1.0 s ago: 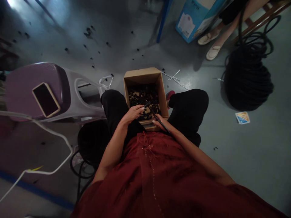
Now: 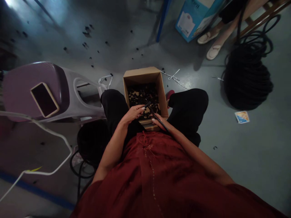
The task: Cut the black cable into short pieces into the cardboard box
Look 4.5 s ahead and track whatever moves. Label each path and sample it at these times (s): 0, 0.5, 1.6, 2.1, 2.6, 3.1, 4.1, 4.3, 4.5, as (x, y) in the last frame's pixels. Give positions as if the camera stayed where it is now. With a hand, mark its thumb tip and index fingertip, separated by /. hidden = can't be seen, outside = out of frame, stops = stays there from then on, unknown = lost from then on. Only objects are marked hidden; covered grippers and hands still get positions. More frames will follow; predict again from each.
large black scissors: (154, 115) (153, 115) (154, 113) (154, 114) (159, 111) (156, 105) (159, 114) (156, 115) (155, 115)
long black cable: (145, 107) (146, 107) (146, 107) (146, 107) (146, 108) (147, 112) (144, 106) stops
left hand: (145, 109)/(148, 107) (145, 110)/(148, 107) (146, 110)/(148, 110) (145, 110)/(148, 110) (146, 112)/(149, 111) (148, 117)/(149, 107) (142, 109)/(145, 107) stops
right hand: (151, 120)/(150, 116) (151, 119)/(150, 115) (154, 120)/(152, 118) (155, 120)/(153, 119) (155, 116)/(156, 114) (149, 110)/(152, 106) (156, 117)/(156, 117) (153, 120)/(154, 119) (153, 121)/(153, 119)

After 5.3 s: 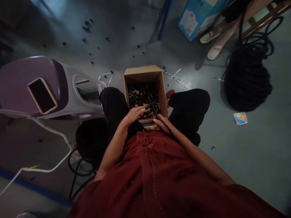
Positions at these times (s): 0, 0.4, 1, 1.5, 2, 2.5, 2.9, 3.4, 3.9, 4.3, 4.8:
large black scissors: (156, 114) (156, 114) (158, 110) (161, 106) (161, 100) (167, 95) (167, 93) (162, 113) (160, 114) stops
left hand: (146, 110)/(145, 113) (146, 109)/(144, 113) (147, 109)/(146, 112) (146, 112)/(149, 111) (141, 117)/(143, 112) (141, 113)/(142, 107) (149, 109)/(151, 107) (144, 106)/(147, 101) (146, 107)/(148, 102) stops

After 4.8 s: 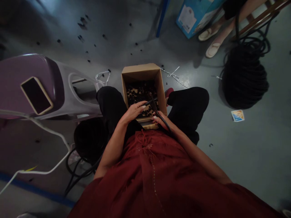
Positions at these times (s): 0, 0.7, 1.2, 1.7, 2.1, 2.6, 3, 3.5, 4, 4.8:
large black scissors: (156, 112) (157, 112) (157, 112) (157, 112) (157, 112) (159, 107) (162, 102) (162, 97) (164, 98) (160, 114)
long black cable: (146, 104) (147, 104) (147, 104) (147, 105) (147, 105) (149, 106) (150, 108) (142, 112) (147, 109) (143, 104)

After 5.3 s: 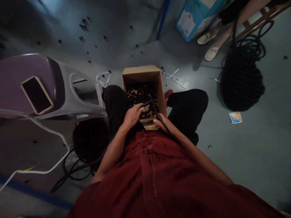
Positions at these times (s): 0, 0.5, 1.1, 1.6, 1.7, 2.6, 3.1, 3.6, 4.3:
large black scissors: (157, 114) (157, 114) (157, 114) (157, 114) (157, 114) (161, 111) (164, 109) (171, 82) (160, 60)
long black cable: (144, 105) (145, 107) (146, 108) (146, 108) (145, 108) (143, 110) (150, 114) (149, 103) (143, 89)
left hand: (143, 108)/(145, 105) (145, 110)/(147, 106) (145, 111)/(147, 107) (145, 111)/(146, 109) (146, 112)/(146, 109) (145, 112)/(147, 110) (148, 115)/(150, 114) (151, 107)/(153, 102) (149, 81)/(154, 79)

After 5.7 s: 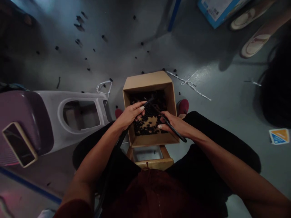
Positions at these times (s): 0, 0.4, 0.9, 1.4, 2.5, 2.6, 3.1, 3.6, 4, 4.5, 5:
large black scissors: (161, 116) (162, 115) (162, 118) (161, 118) (169, 108) (167, 107) (172, 103) (169, 107) (165, 113) (164, 115) (164, 117)
long black cable: (144, 106) (147, 107) (147, 109) (147, 110) (152, 127) (152, 127) (152, 127) (150, 106) stops
left hand: (146, 107)/(148, 102) (149, 109)/(151, 104) (149, 111)/(152, 109) (150, 112)/(147, 118) (161, 121)/(161, 123) (162, 122)/(160, 124) (163, 120)/(162, 122) (153, 108)/(154, 107) stops
right hand: (158, 126)/(158, 116) (157, 125)/(157, 115) (160, 123)/(158, 117) (161, 123)/(161, 121) (162, 117)/(162, 110) (162, 118)/(162, 111) (166, 113)/(167, 105) (163, 115)/(164, 109) (161, 122)/(161, 115) (160, 125)/(161, 116) (159, 125)/(160, 117)

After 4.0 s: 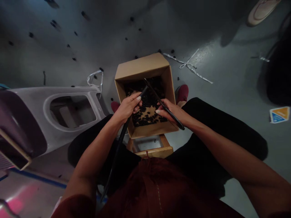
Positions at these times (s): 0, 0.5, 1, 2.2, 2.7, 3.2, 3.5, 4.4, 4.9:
large black scissors: (161, 102) (160, 104) (160, 106) (160, 106) (160, 110) (159, 111) (159, 111) (158, 113) (159, 114)
long black cable: (141, 95) (141, 95) (142, 96) (144, 97) (145, 101) (146, 105) (148, 107) (147, 110) (146, 112)
left hand: (143, 97)/(146, 94) (142, 96)/(144, 94) (144, 98)/(146, 95) (146, 100)/(146, 104) (147, 103)/(145, 108) (148, 107)/(147, 111) (150, 108)/(146, 113) (150, 110)/(150, 113) (149, 111)/(150, 114)
right hand: (157, 112)/(157, 105) (157, 115)/(157, 105) (156, 116)/(157, 106) (160, 112)/(159, 109) (160, 116)/(158, 113) (160, 117)/(160, 115) (158, 118)/(158, 114) (161, 119)/(159, 115) (160, 119)/(160, 116)

